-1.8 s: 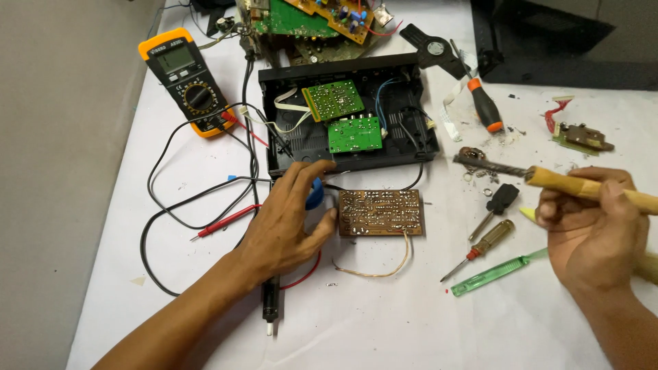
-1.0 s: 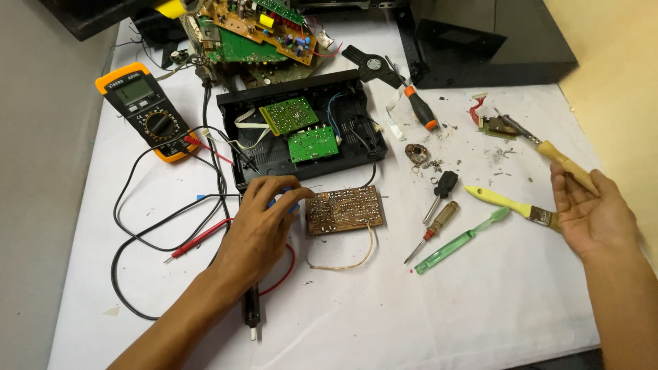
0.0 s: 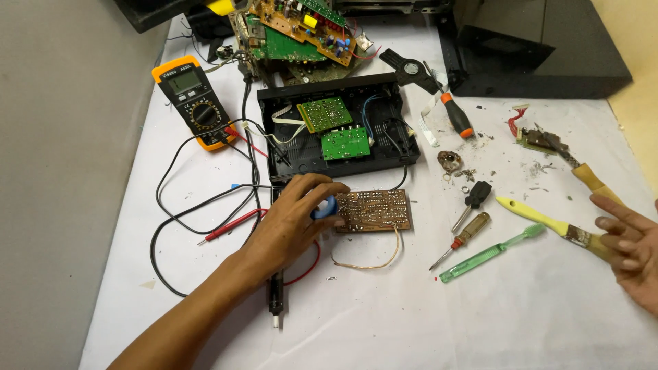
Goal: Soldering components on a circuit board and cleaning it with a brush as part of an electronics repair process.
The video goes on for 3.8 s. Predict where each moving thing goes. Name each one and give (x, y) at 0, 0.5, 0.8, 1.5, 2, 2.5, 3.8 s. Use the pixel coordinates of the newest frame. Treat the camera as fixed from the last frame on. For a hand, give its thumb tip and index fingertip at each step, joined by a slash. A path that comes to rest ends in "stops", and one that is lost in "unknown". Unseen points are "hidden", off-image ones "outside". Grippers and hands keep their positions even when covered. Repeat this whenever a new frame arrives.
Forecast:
brown-backed circuit board with wire: (373, 211) (373, 211) (371, 212) (402, 157) (452, 100) (432, 70) (396, 53)
blue solder spool: (325, 207) (309, 202) (306, 202) (296, 204) stops
left hand: (342, 219)/(346, 190) (334, 219)/(332, 210) (325, 229)/(322, 211) (316, 211)/(316, 175) (316, 215)/(315, 176) (315, 219)/(315, 184) (309, 230)/(308, 197)
right hand: (622, 225)/(593, 200) (414, 247)/(409, 203) (400, 234)/(398, 195) (433, 193)/(422, 156) (506, 108)/(439, 129) (455, 86)/(437, 101) (398, 74)/(421, 43)

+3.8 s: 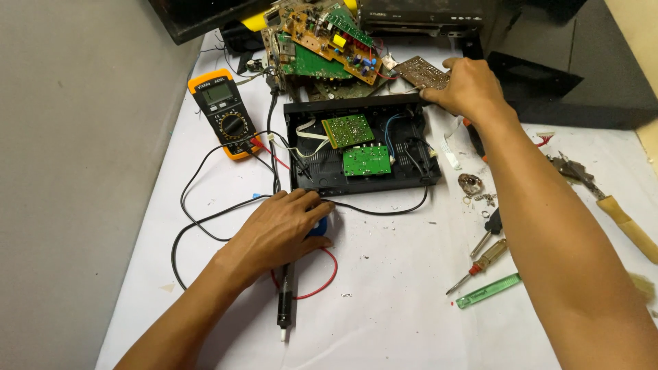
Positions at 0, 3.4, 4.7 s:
brown-backed circuit board with wire: (422, 74) (388, 72) (388, 72)
open black device chassis: (361, 145) (361, 159) (356, 141)
yellow-handled paintbrush: (642, 287) (642, 287) (549, 245)
left hand: (328, 243)/(328, 211) (348, 198)/(359, 195) (339, 158)/(344, 147)
right hand: (423, 95)/(447, 65) outside (549, 248)/(550, 232)

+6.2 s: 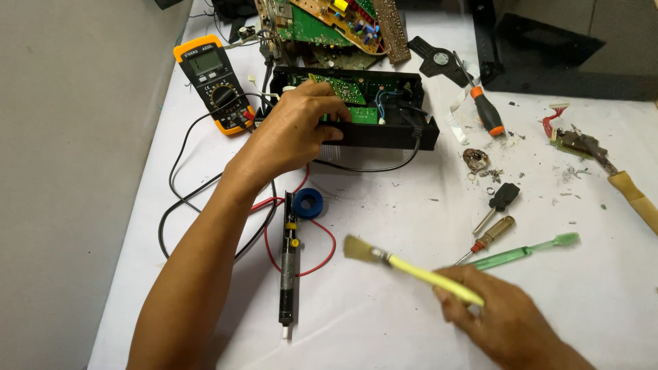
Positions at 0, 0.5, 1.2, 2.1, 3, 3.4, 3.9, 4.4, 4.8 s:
yellow-handled paintbrush: (409, 268) (469, 207) (399, 275) (399, 275) (399, 275) (401, 268) (420, 211) (445, 196) (447, 190)
right hand: (449, 294)/(441, 277) (489, 248)/(494, 234) (470, 301)/(438, 270) (408, 224)/(407, 206) (440, 219)/(398, 189) (424, 300)/(414, 275) (432, 245)/(428, 210) (460, 240)/(449, 196) (462, 217)/(459, 182)

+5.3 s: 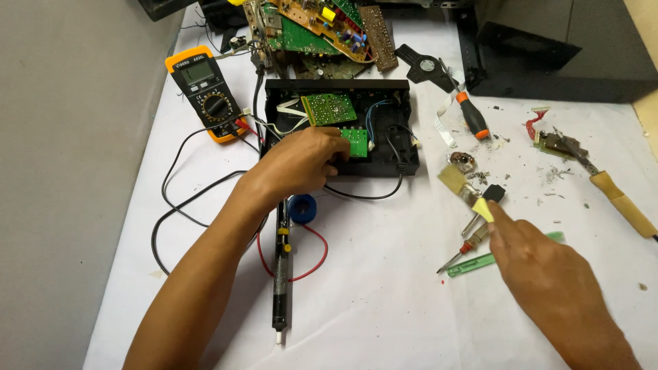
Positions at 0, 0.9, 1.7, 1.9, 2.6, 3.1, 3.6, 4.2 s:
open black device chassis: (340, 128) (335, 129) (335, 129) (335, 129) (335, 129) (335, 129) (343, 128) (373, 145)
yellow-handled paintbrush: (481, 208) (478, 230) (466, 199) (509, 183) (481, 155) (481, 187) (464, 284) (483, 302)
small round rusty metal piece: (463, 162) hidden (448, 124) (447, 120) (441, 104) (437, 94) stops
short white flat ribbon cable: (443, 126) (443, 126) (448, 144) (450, 139) (457, 134) (463, 131) stops
left hand: (329, 172)/(338, 164) (457, 151)/(471, 156) (439, 128)/(452, 122) (433, 123)/(448, 123) (432, 106)/(443, 98) (418, 72)/(441, 69) (315, 183)/(320, 164) (342, 187)/(353, 182)
right hand: (502, 241)/(494, 213) (503, 254)/(488, 221) (483, 220)/(477, 187) (515, 207)/(517, 178) (497, 173)/(498, 158) (497, 210)/(494, 180) (489, 306)/(481, 289) (500, 326)/(500, 312)

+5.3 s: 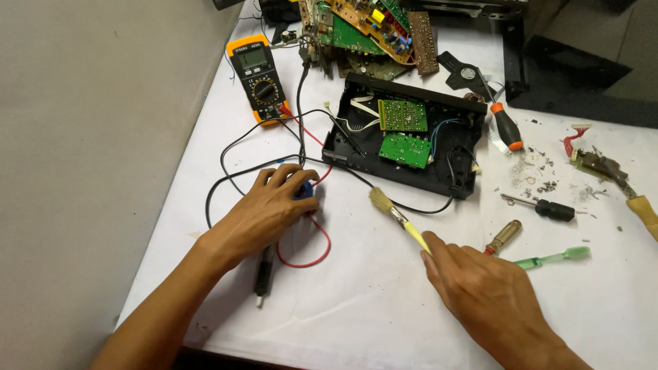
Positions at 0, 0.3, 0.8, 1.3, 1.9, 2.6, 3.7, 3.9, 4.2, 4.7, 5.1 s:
open black device chassis: (405, 136) (405, 136) (405, 136) (405, 136) (405, 136) (405, 136) (391, 174) (385, 197) (386, 208) (381, 207) (381, 207)
yellow-handled paintbrush: (410, 228) (349, 254) (336, 225) (393, 271) (430, 270) (364, 214) (481, 327) (542, 331) (627, 335) (608, 325) (608, 325)
olive-green circuit board with yellow edge: (403, 116) (403, 116) (403, 116) (403, 116) (403, 116) (403, 116) (403, 116) (403, 116) (403, 116) (381, 183) (337, 157)
blue solder spool: (303, 190) (270, 179) (246, 165) (254, 166) stops
black and silver desoldering pump: (267, 257) (228, 252) (207, 239) (237, 211) stops
left hand: (284, 207)/(312, 210) (260, 200)/(272, 203) (233, 185)/(252, 189) (300, 216)/(291, 215) (439, 155)/(457, 147) (322, 131)/(326, 127) (344, 221)/(360, 222) (342, 245)/(352, 251) (362, 258)/(351, 254) (365, 204)/(364, 182) (323, 175)/(315, 150)
right hand: (428, 258)/(429, 238) (384, 283)/(364, 262) (376, 249)/(355, 231) (409, 295)/(400, 275) (429, 300)/(420, 273) (372, 242)/(356, 213) (505, 363)/(486, 321) unknown

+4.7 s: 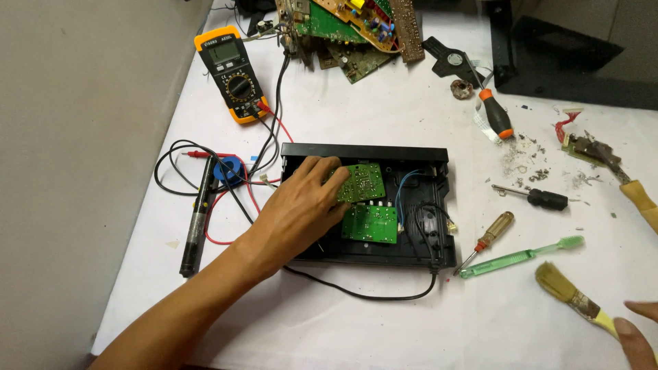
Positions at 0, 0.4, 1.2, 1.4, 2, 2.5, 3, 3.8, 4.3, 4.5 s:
open black device chassis: (367, 206) (367, 206) (367, 206) (367, 206) (367, 206) (367, 206) (367, 206) (365, 204) (377, 198) (392, 187)
olive-green circuit board with yellow edge: (359, 183) (314, 156) (324, 126) (321, 128) stops
bright green circuit board with jacks: (370, 223) (370, 223) (381, 189) (389, 190) (420, 179) (387, 196) (324, 219) (375, 208) (393, 210) (389, 202)
black multimeter probe: (301, 223) (301, 223) (301, 223) (301, 223) (295, 222) (208, 259) hidden hidden hidden (222, 255)
left hand: (346, 204)/(343, 181) (296, 177)/(287, 151) (316, 139)/(306, 118) (312, 140)/(307, 123) (280, 205)/(286, 201) (190, 235)/(219, 246) (271, 270)/(269, 238) (287, 266)/(288, 242) (305, 259)/(305, 221) (333, 255)/(323, 223)
right hand: (609, 314)/(610, 300) (404, 256)/(397, 225) (413, 202)/(403, 195) (429, 191)/(413, 189) (461, 171)/(434, 177) (422, 188)/(405, 197) (352, 203)/(343, 211) (408, 194)/(393, 204) (425, 196)/(408, 206) (420, 188)/(405, 197)

